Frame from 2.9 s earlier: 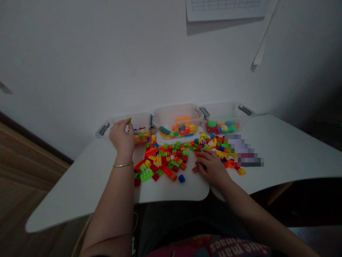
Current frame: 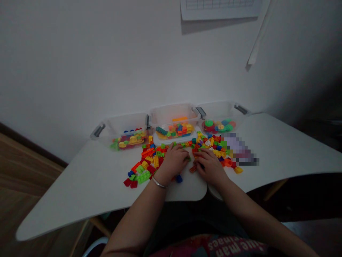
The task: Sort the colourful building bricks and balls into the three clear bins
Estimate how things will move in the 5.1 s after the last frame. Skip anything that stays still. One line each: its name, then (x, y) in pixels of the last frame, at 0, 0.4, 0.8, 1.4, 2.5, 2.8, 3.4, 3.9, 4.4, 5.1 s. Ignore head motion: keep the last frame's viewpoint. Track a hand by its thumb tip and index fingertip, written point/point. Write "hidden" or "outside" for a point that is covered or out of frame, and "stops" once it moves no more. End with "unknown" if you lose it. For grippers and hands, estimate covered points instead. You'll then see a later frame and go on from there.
small green brick: (186, 160) (183, 155) (178, 148) (172, 139) hidden hidden hidden hidden hidden hidden
small green brick: hidden (191, 161) (191, 161) (191, 161) (191, 161) (191, 161) (191, 162) hidden hidden (138, 131)
left hand: (188, 160)/(190, 159) (189, 160)/(189, 157) (187, 157)/(190, 154) (170, 143)/(172, 137) (131, 131)/(132, 127) (146, 133)/(149, 129) (190, 164)/(193, 164) (189, 162)/(190, 162) (188, 160)/(189, 158) (142, 133)/(139, 129)

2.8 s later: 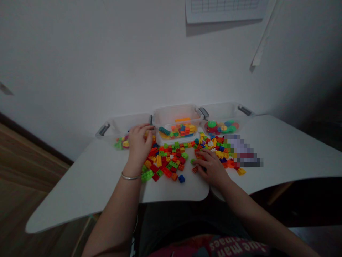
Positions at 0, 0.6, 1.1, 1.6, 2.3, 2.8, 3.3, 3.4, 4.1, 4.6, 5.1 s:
small green brick: (193, 161) (194, 161) hidden hidden (143, 131) hidden hidden hidden hidden hidden hidden
left hand: (151, 132)/(154, 129) (193, 163)/(195, 164) (192, 161)/(193, 162) (191, 159)/(192, 158) (147, 133)/(145, 128) (134, 130)/(138, 129) (138, 132)/(140, 130) (139, 132)/(138, 127) (185, 153)/(190, 152) (178, 152)/(183, 150) (176, 151)/(179, 150)
right hand: (198, 165)/(194, 163) (202, 162)/(197, 159) (201, 163)/(196, 159) (201, 162)/(196, 159) (201, 162)/(197, 160) (202, 162)/(197, 159) (202, 162)/(198, 160) (202, 162)/(197, 160) (203, 159)/(199, 152) (200, 159)/(196, 153) (200, 156)/(196, 152)

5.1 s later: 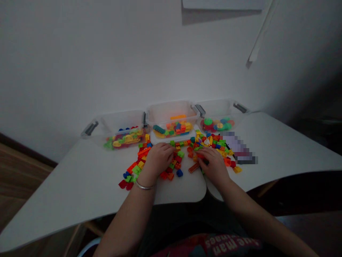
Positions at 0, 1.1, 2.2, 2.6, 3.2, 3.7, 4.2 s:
small green brick: (197, 150) (182, 110) hidden hidden hidden hidden hidden
small lime green brick: (181, 154) (181, 154) (181, 154) (181, 154) (180, 148) (179, 143) (186, 104)
right hand: (199, 158)/(195, 153) (179, 111)/(178, 110) (181, 117)/(179, 116) (180, 141)/(179, 145) (177, 143)/(176, 147) (181, 138)/(176, 136) (186, 104)/(183, 99)

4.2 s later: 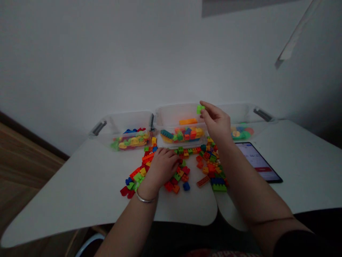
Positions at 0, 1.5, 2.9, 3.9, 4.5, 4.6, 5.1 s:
small lime green brick: (200, 109) (181, 134) stops
small green brick: (182, 164) (182, 164) hidden (176, 146) (194, 119) (191, 121) (187, 132)
left hand: (178, 163)/(180, 161) (177, 161)/(179, 161) (175, 160)/(177, 158) (171, 151)/(172, 148) (167, 153)/(174, 147) stops
right hand: (202, 111)/(198, 104) (185, 135)/(184, 137) (185, 155)/(182, 156) (177, 150)/(175, 144) (195, 119)/(193, 117) (193, 121)/(190, 120) (190, 124)/(189, 125)

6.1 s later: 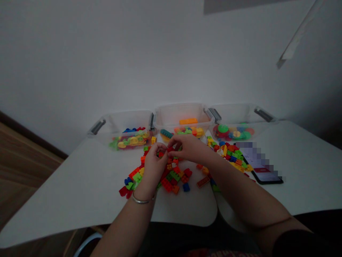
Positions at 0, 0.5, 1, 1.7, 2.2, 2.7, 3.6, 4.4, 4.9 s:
small red brick: (169, 149) (191, 118) (199, 121) (190, 129) stops
small green brick: hidden (180, 149) (180, 149) hidden hidden (179, 149) (202, 113) hidden hidden
left hand: (167, 152)/(166, 150) (171, 151)/(173, 149) (172, 153)/(175, 151) (180, 160)/(181, 151) (177, 161)/(181, 153) (176, 161)/(179, 154) (172, 154)/(174, 152) (169, 154)/(168, 148) (168, 154)/(168, 148)
right hand: (169, 154)/(169, 150) (192, 123)/(187, 120) (195, 124)/(195, 125) (191, 122)/(190, 120) (180, 144)/(179, 144) (181, 150)/(180, 151) (206, 115)/(199, 111) (190, 124)/(193, 124) (187, 128)/(186, 129)

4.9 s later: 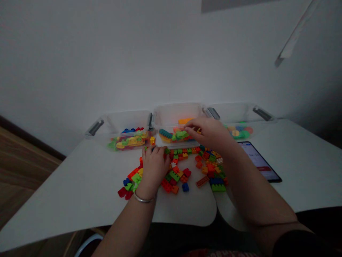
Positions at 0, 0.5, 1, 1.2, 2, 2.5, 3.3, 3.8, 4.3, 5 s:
small green brick: (167, 151) (168, 151) (168, 147) (174, 136) hidden hidden hidden hidden hidden hidden
small orange brick: hidden hidden hidden hidden hidden hidden hidden hidden (177, 154) (196, 118)
left hand: (167, 155)/(167, 148) (170, 154)/(169, 149) (169, 151)/(167, 140) (168, 150)/(164, 138) (169, 154)/(171, 149) (173, 158)/(175, 154) (169, 159)/(172, 152) (165, 156)/(164, 151) stops
right hand: (186, 128)/(185, 129) (174, 148)/(176, 145) (172, 149)/(168, 146) (178, 138)/(174, 134) (191, 126)/(197, 127) (190, 126)/(191, 122) (180, 156)/(179, 156) (181, 153)/(178, 157) (180, 154)/(177, 157) (197, 117)/(193, 114)

